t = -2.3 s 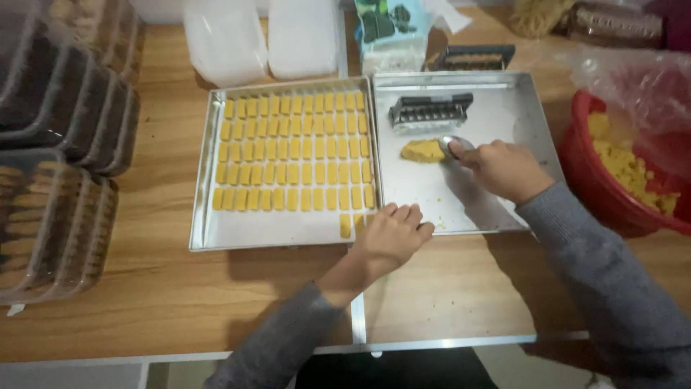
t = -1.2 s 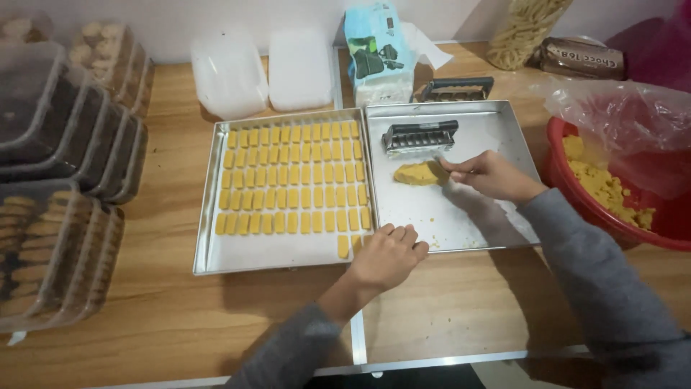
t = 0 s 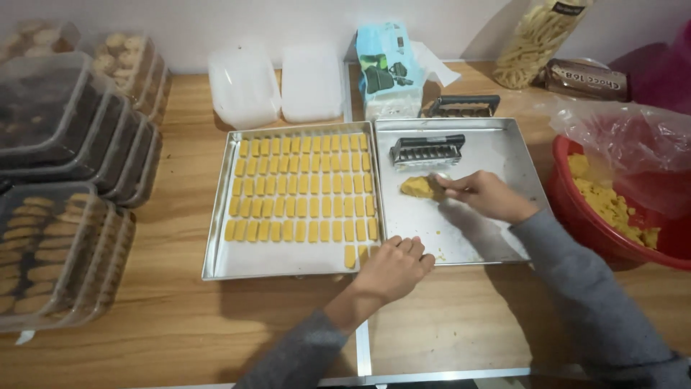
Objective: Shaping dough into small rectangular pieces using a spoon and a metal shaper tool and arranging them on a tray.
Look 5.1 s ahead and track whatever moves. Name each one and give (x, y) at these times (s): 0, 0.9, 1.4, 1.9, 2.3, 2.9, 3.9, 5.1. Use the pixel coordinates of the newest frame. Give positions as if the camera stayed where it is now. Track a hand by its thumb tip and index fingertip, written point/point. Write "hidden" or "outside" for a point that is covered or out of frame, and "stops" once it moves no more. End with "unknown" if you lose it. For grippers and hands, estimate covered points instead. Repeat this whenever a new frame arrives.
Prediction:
metal spoon: (438, 185) (425, 191) (433, 188) (434, 187) (428, 183) (440, 192) (413, 186) (417, 186)
right hand: (447, 196)/(440, 186) (434, 205)/(427, 199) (440, 197)/(430, 188) (443, 193)/(438, 192) (430, 196)/(424, 191) (444, 209)/(437, 203) (417, 197)/(409, 189) (425, 189)/(416, 182)

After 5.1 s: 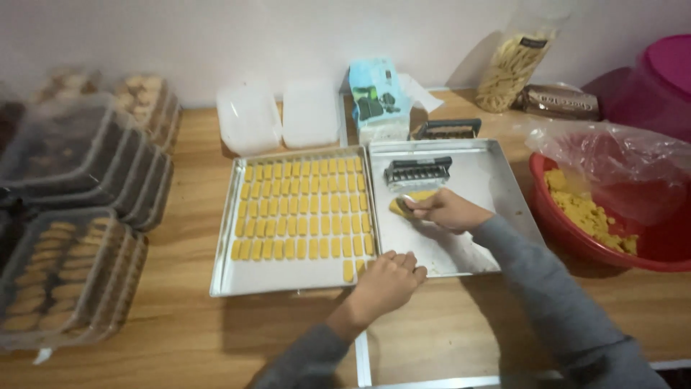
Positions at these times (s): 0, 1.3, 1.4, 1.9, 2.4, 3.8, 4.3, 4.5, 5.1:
metal spoon: (407, 205) (403, 206) (401, 205) (398, 206) (407, 200) (429, 208) (434, 197) (434, 199) (434, 207)
right hand: (415, 207)/(406, 201) (408, 214)/(402, 208) (406, 218)/(400, 210) (403, 216)/(396, 208) (411, 208)/(404, 202) (438, 223)/(428, 216) (442, 211)/(434, 204) (438, 213)/(431, 207) (441, 221)/(432, 213)

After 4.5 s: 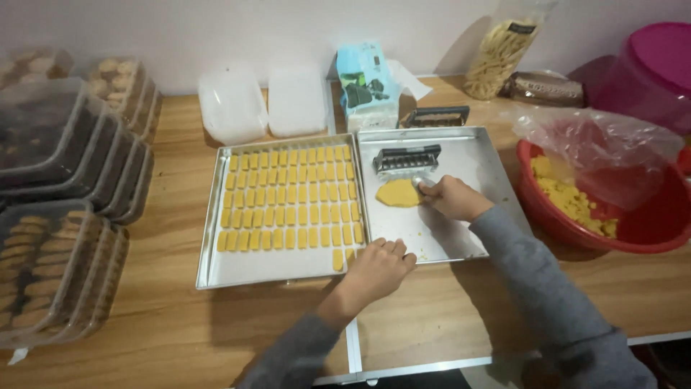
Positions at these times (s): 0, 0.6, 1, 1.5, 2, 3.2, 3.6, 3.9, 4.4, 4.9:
metal spoon: (423, 187) (423, 195) (415, 187) (425, 189) (420, 185) (404, 186) (400, 187) (399, 196) (393, 197) (408, 196)
right hand: (427, 201)/(420, 194) (430, 209)/(421, 200) (423, 200)/(416, 192) (429, 200)/(422, 192) (426, 193)/(419, 186) (408, 194)/(403, 187) (405, 195)/(399, 191) (407, 208)/(400, 201) (403, 207)/(395, 201) (421, 208)/(410, 202)

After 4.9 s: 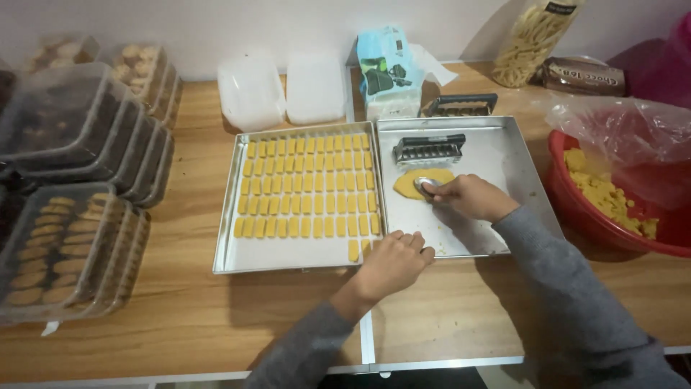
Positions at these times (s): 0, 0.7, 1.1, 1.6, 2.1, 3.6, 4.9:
metal spoon: (426, 187) (442, 186) (447, 177) (436, 176) (424, 176) (413, 171) (450, 182)
right hand: (440, 200)/(428, 193) (453, 200)/(443, 194) (456, 189)/(447, 181) (440, 185)/(433, 177) (432, 186)/(423, 176) (423, 180)/(412, 174) (462, 194)/(451, 184)

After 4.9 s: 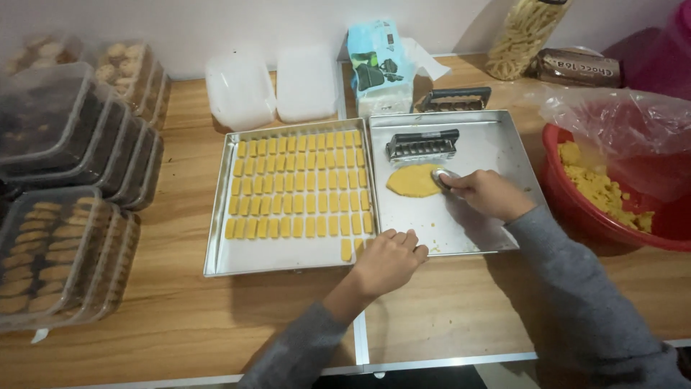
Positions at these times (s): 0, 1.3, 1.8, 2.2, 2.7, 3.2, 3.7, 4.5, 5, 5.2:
metal spoon: (444, 179) (435, 171) (430, 175) (451, 184) (483, 159) (484, 155) hidden hidden (483, 140) (483, 140)
metal dough shaper with black handle: (422, 146) (422, 146) (422, 146) (422, 146) (422, 146) (422, 146) (422, 146) (436, 166) (429, 175) (429, 175)
right hand: (455, 192)/(444, 182) (437, 182)/(431, 177) (430, 185)/(418, 178) (452, 190)/(441, 183) (479, 175)/(472, 160) (489, 179)/(478, 166) (465, 140)/(462, 119) (451, 158)/(442, 150) (443, 169)/(435, 159) (443, 169)/(435, 160)

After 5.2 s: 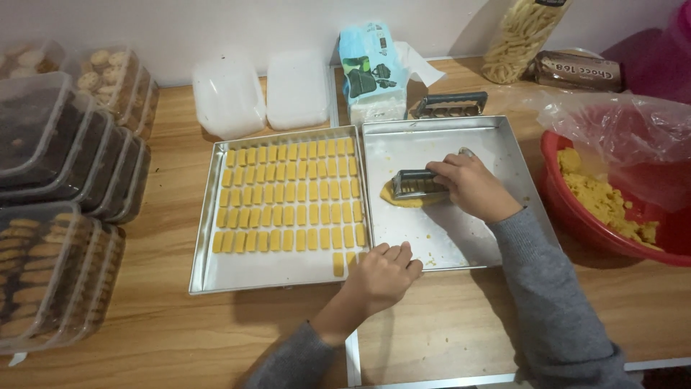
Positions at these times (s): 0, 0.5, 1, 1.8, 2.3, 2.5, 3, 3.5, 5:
left hand: (417, 269)/(409, 268) (418, 269)/(410, 269) (417, 267)/(409, 269) (417, 269)/(411, 269) (411, 264)/(406, 269) (404, 266)/(407, 267) (407, 262)/(404, 270) (404, 265)/(405, 268) (401, 267)/(404, 270)
right hand: (437, 177)/(429, 168) (436, 178)/(427, 169) (436, 179)/(428, 170) (404, 154)/(421, 180) (403, 159)/(428, 184) (403, 160)/(426, 185) (404, 161)/(425, 185) (403, 163)/(424, 187) (430, 180)/(424, 184)

